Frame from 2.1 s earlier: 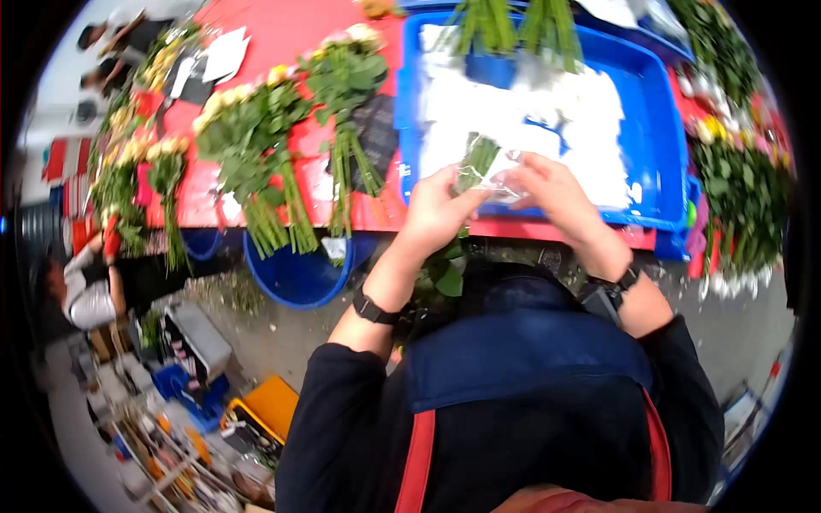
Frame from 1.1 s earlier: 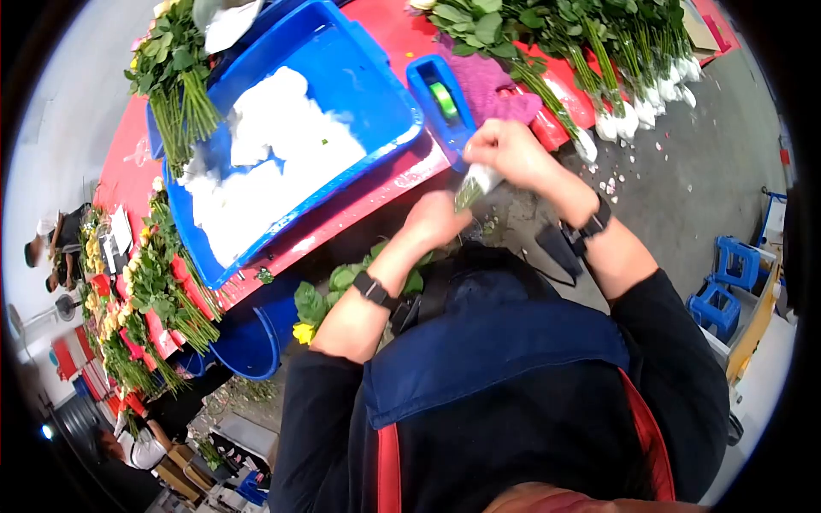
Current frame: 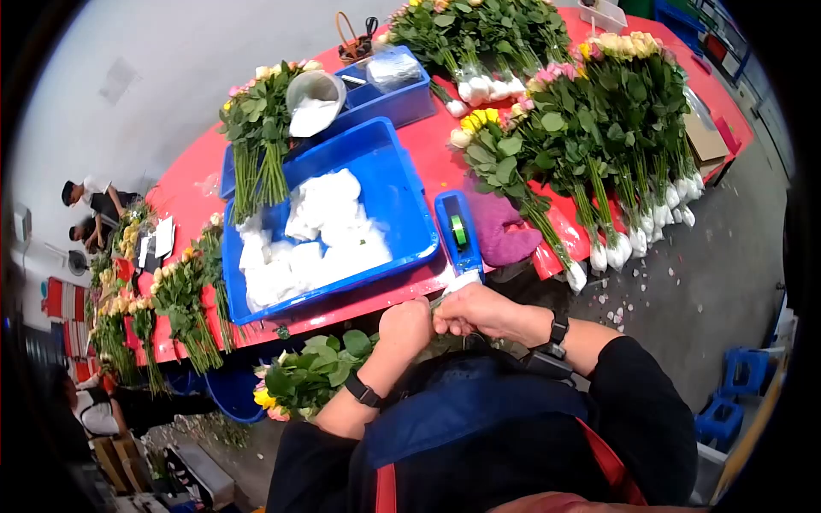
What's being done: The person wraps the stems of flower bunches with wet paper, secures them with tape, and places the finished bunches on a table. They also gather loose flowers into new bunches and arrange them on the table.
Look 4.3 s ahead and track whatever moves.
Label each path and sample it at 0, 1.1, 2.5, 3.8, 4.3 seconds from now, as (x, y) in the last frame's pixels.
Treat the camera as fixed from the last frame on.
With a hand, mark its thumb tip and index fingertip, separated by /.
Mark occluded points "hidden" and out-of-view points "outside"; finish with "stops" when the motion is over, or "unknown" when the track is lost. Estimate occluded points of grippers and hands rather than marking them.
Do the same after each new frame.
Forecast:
bunch of yellow and pink roses: (340, 363) (219, 339) (449, 50) hidden hidden
bunch of cream and pale pink roses: (216, 276) (216, 276) (216, 276) (183, 308) (238, 371)
small clear plastic bag: (459, 286) (324, 321) (456, 105) hidden hidden
left hand: (433, 321)/(418, 312) (317, 323)/(313, 322) (221, 311)/(219, 309) (185, 330)/(190, 329) (268, 345)/(264, 339)
right hand: (438, 313)/(440, 324) (313, 336)/(303, 313) (455, 82)/(460, 84) (216, 350)/(226, 345) (252, 324)/(264, 322)

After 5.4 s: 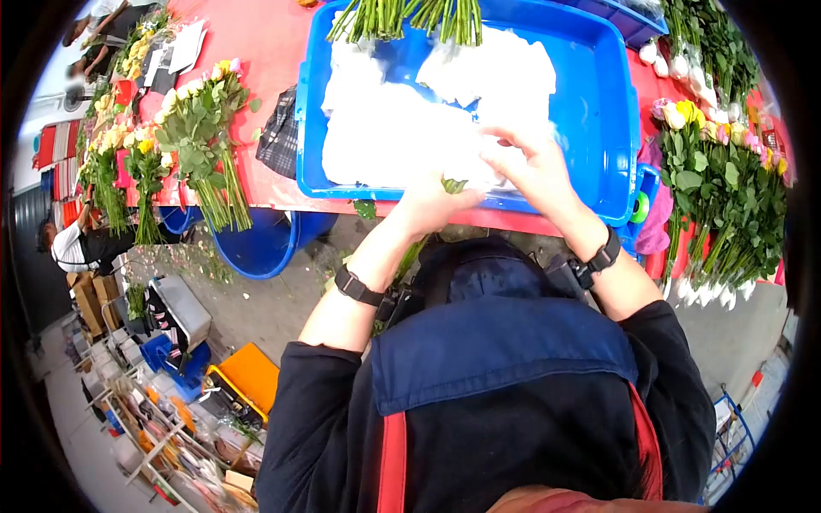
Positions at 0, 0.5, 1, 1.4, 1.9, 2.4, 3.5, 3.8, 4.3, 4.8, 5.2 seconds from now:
bunch of cream and pale pink roses: (408, 263) (440, 243) (444, 235) (414, 233) (374, 254) (339, 286) (329, 292) (404, 309) (524, 315) (596, 339) (583, 353)
white wet paper sheet: (477, 160) (478, 156) (473, 133) (454, 127) (435, 132) (398, 178) (391, 168) (483, 193) (616, 263) (662, 305) (664, 330)
small clear plastic bag: hidden hidden hidden outside (476, 144) (406, 184) (382, 203) (474, 220) (609, 265) (657, 306) (657, 332)
left hand: (486, 191)/(476, 186) (480, 151)/(495, 172) (470, 151)/(479, 158) (451, 155)/(454, 155) (423, 163)/(429, 165) (379, 201)/(387, 199) (369, 231)/(373, 209) (459, 254)/(462, 230) (588, 290)/(577, 283) (634, 331)/(619, 327) (633, 346)/(621, 339)
right hand: (480, 164)/(479, 128) (481, 171)/(459, 134) (475, 141)/(459, 132) outside (474, 127)/(480, 125) (403, 195)/(400, 190) (357, 278)/(362, 265) (475, 248)/(467, 240) (644, 270)/(644, 265) (627, 316)/(629, 305) (632, 291)/(637, 283)

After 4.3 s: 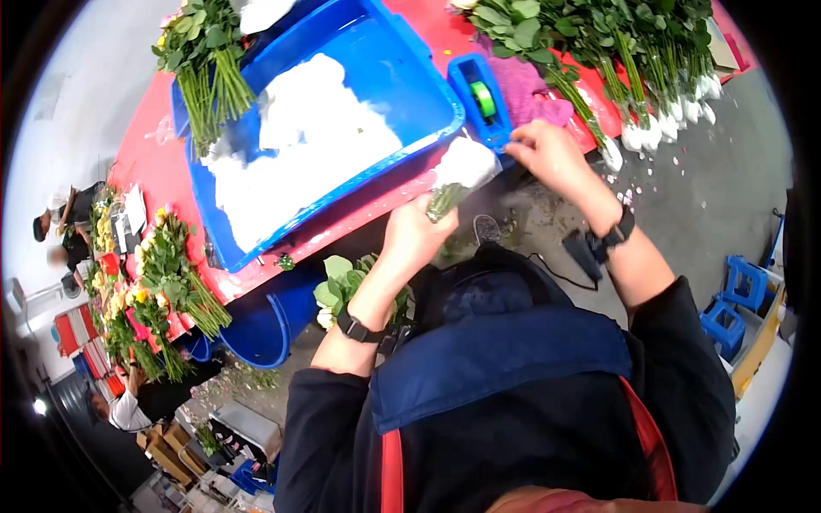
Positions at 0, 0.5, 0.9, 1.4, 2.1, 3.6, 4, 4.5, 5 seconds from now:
bunch of cream and pale pink roses: (378, 272) (464, 252) (441, 272) (337, 324) (251, 370) outside hidden hidden hidden
bunch of yellow, pink and cream roses: (180, 269) (180, 269) (180, 269) (180, 269) (180, 269) (180, 269) (180, 262) (163, 269) (190, 352)
white wet paper sheet: (467, 163) (573, 161) (588, 184) (434, 182) (233, 271) outside hidden hidden hidden
small clear plastic bag: (462, 171) (566, 168) (579, 193) (431, 190) (238, 280) outside hidden hidden hidden
left hand: (452, 209)/(442, 211) (555, 213)/(536, 223) (556, 230)/(536, 232) (423, 235)/(409, 244) (255, 313)/(255, 313) (199, 253)/(196, 253) (203, 283)/(198, 291) (170, 278)/(174, 278) (234, 333)/(217, 307)
right hand: (510, 144)/(515, 141) (548, 206)/(543, 192) (533, 177)/(527, 165) (414, 229)/(418, 244) (272, 302)/(275, 298) outside outside (203, 313)/(210, 294) (246, 327)/(246, 314)

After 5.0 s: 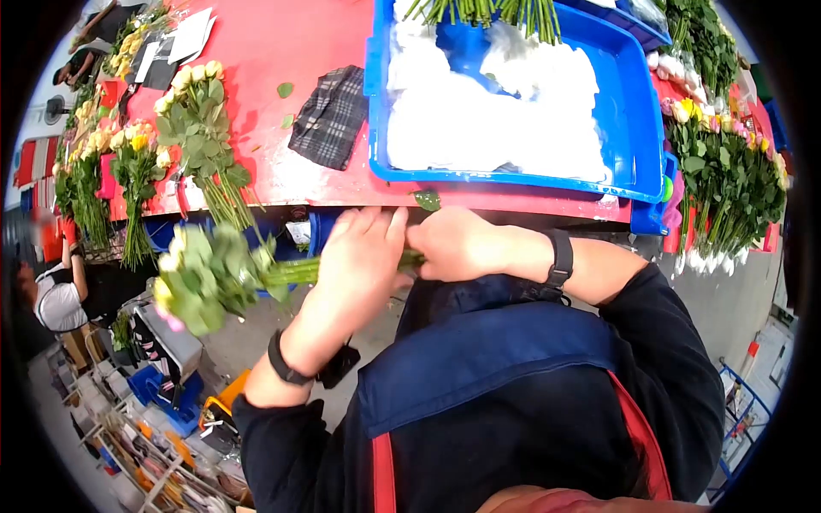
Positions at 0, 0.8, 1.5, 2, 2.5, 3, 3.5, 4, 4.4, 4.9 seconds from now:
bunch of yellow, pink and cream roses: (276, 273) (412, 257) (437, 221) (431, 233) (466, 227) (485, 217) (514, 237) (550, 258) (531, 269) (525, 270)
white wet paper sheet: hidden (503, 116) (521, 116) (523, 109) (523, 151) (558, 160) (606, 144) (588, 158) (577, 166) (570, 166)
left hand: (403, 273)/(408, 226) (457, 176)/(448, 182) (466, 146)/(462, 144) (489, 152)/(472, 151) (517, 149)/(501, 149) (538, 155)/(527, 143) (588, 173)/(566, 171) (600, 185)/(593, 187) (574, 175)/(571, 181) (561, 171)/(562, 175)
right hand: (423, 271)/(425, 251) (500, 93)/(497, 102) (523, 113)/(515, 111) (531, 116)/(524, 111) (520, 162)/(519, 132) (587, 162)/(568, 149) (623, 140)/(626, 119) (590, 161)/(579, 129) (601, 165)/(598, 151) (595, 145)/(590, 147)

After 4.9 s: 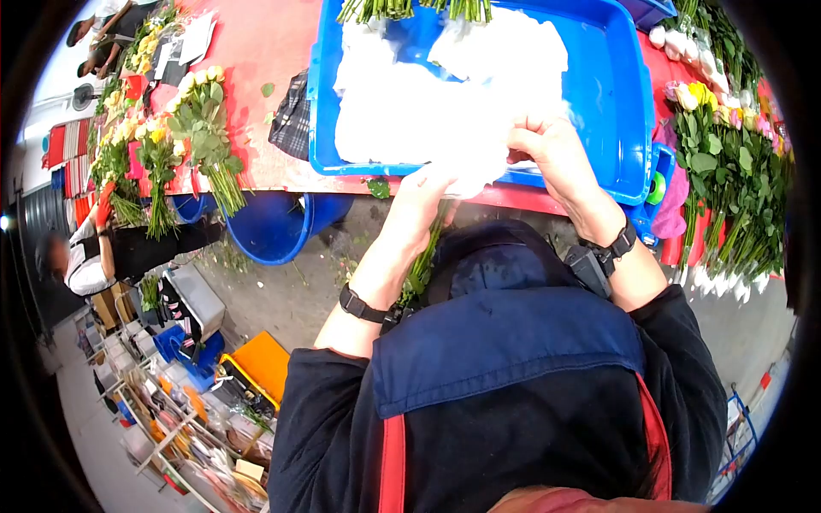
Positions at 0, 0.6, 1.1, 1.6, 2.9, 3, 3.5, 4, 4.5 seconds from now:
bunch of yellow, pink and cream roses: (421, 267) (406, 258) (425, 250) (417, 249) (277, 240) (291, 243) (265, 261) (280, 263) (270, 255)
white wet paper sheet: (470, 160) (440, 158) (458, 139) (444, 134) (337, 129) (331, 134) (315, 152) (322, 152) (256, 142)
small clear plastic bag: hidden hidden hidden hidden (424, 145) (408, 146) (367, 144) (331, 155) (266, 157)
left hand: (453, 166)/(465, 170) (427, 162)/(441, 180) (443, 142)/(470, 162) (437, 145)/(459, 148) (341, 157)/(341, 159) (334, 159)/(338, 166) (317, 174)/(325, 178) (323, 185)/(317, 170) (257, 164)/(257, 152)
right hand: (503, 133)/(499, 136) (596, 92)/(586, 90) (449, 152)/(443, 110) (437, 144)/(432, 136) (432, 135)/(441, 136) (408, 140)/(417, 139) (368, 137)/(375, 133) (335, 138)/(337, 137) (290, 210)/(292, 199)

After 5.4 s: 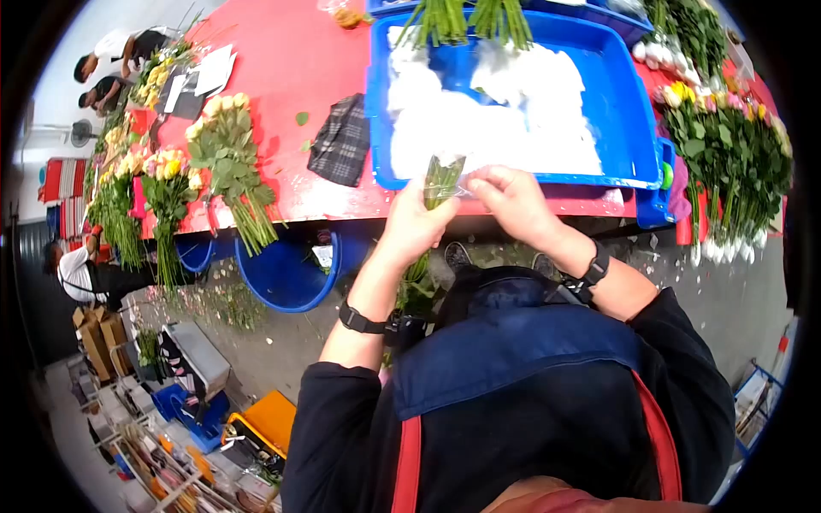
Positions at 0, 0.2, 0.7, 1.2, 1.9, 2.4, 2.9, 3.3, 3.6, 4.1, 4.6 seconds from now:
bunch of yellow, pink and cream roses: (413, 276) (483, 276) (593, 282) (664, 284) (611, 275) (627, 314) (605, 301) (635, 218) (713, 123) (703, 155) (700, 150)
white wet paper sheet: (452, 139) (540, 166) (657, 231) (707, 253) (674, 226) (685, 266) (674, 231) (687, 239) (695, 245) (705, 253) (698, 244)
small clear plastic bag: (452, 164) (532, 178) (653, 234) (703, 255) (671, 229) (681, 269) (670, 235) (685, 241) (694, 244) (705, 249) (698, 240)
left hand: (458, 201)/(450, 185) (542, 204)/(530, 207) (640, 256)/(629, 251) (692, 278)/(682, 277) (651, 247)/(644, 240) (663, 297)/(651, 292) (650, 258)/(639, 253) (676, 263)/(673, 260) (733, 249)/(740, 240) (643, 254)/(654, 230) (547, 255)/(548, 237)
right hand: (470, 185)/(466, 185) (521, 221)/(514, 224) (670, 217)/(670, 217) (686, 265)/(687, 253) (683, 264)/(677, 272) (687, 255)/(673, 248) (674, 267)/(665, 274) (683, 278)/(686, 264) (712, 229)/(713, 220) (699, 224)/(699, 214) (697, 211)/(693, 214)

